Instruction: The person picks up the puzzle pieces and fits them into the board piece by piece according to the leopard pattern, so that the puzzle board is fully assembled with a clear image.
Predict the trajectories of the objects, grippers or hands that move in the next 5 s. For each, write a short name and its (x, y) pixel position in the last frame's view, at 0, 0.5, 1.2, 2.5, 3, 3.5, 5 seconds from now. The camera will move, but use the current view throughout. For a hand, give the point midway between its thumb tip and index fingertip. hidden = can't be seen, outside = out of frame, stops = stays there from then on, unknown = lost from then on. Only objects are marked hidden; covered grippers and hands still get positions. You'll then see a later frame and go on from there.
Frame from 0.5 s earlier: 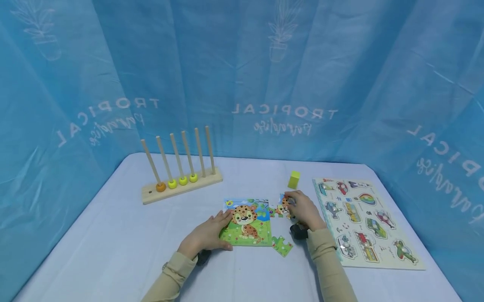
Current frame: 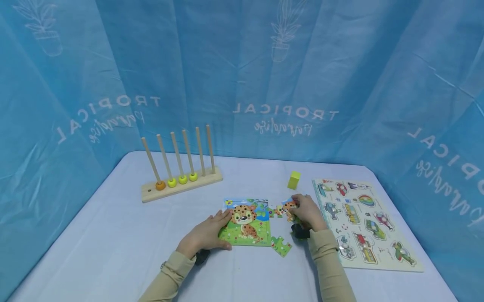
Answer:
leopard ear puzzle piece: (290, 206) (291, 206) (263, 202) (249, 206) stops
blue sky and tree puzzle piece: (301, 200) (301, 200) (301, 200) hidden (308, 197) (303, 198) (262, 203)
right hand: (285, 203) (287, 203) (265, 198) (283, 193) (302, 195) (301, 193) (262, 201)

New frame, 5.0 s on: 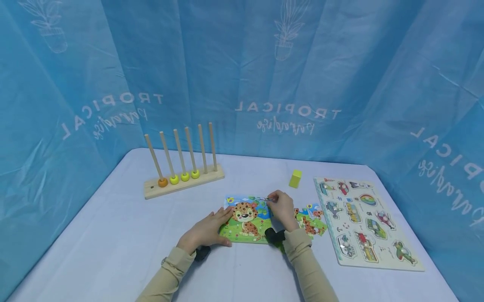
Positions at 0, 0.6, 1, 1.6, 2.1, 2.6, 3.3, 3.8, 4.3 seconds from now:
leopard cheek and grass puzzle piece: (278, 210) (278, 210) (283, 204) (269, 196) (244, 215) (238, 214) (237, 213) (238, 215) hidden
right hand: (263, 199) (279, 201) (277, 205) (265, 195) (242, 212) (236, 216) (233, 215) (231, 216) unknown

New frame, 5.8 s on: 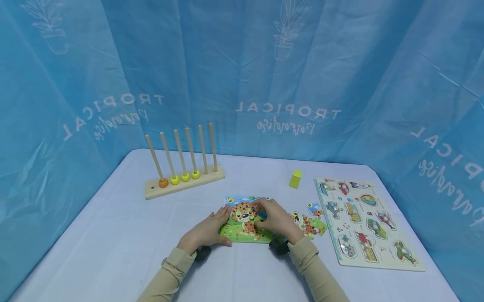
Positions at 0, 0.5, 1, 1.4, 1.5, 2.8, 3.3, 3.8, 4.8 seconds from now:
leopard face puzzle piece: (296, 216) (296, 216) (296, 216) (296, 216) (296, 216) (294, 210) (249, 215) stops
right hand: (247, 213) (248, 216) (248, 220) (251, 218) (256, 216) (287, 203) (249, 213) (244, 213) (285, 199)

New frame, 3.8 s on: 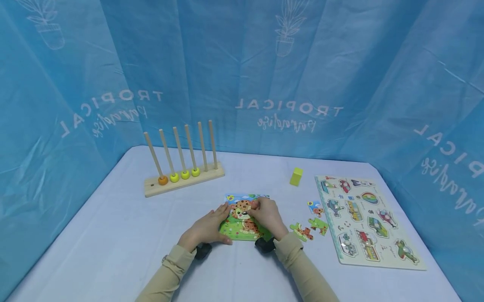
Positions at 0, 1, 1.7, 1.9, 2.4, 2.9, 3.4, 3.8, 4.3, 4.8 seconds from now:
blue corner puzzle piece with yellow flower: (315, 207) (315, 207) (320, 209) (320, 209) (303, 210) (287, 212) (247, 199) (235, 199) stops
right hand: (245, 211) (286, 197) (297, 200) (295, 199) (289, 202) (281, 200) (245, 194) (235, 195) (232, 197) (229, 197)

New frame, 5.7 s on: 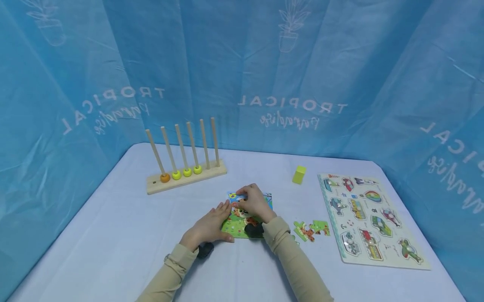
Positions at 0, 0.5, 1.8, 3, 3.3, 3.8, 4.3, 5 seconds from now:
leopard body puzzle piece: (304, 231) (304, 231) (293, 208) (250, 224) stops
right hand: (230, 198) (251, 185) (287, 206) (245, 221) (245, 218) (261, 211) (283, 224) (281, 232)

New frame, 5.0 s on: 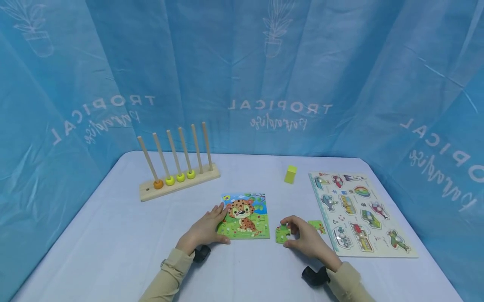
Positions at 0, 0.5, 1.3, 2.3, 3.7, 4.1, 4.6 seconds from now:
green grass corner puzzle piece: (283, 234) (276, 218) (231, 225) (230, 229) stops
green puzzle piece with leopard tail: (318, 226) (318, 226) (318, 226) (318, 226) (314, 225) (291, 209) (285, 199)
right hand: (276, 231) (272, 208) (227, 216) (224, 219) (306, 219) (282, 208) (282, 194)

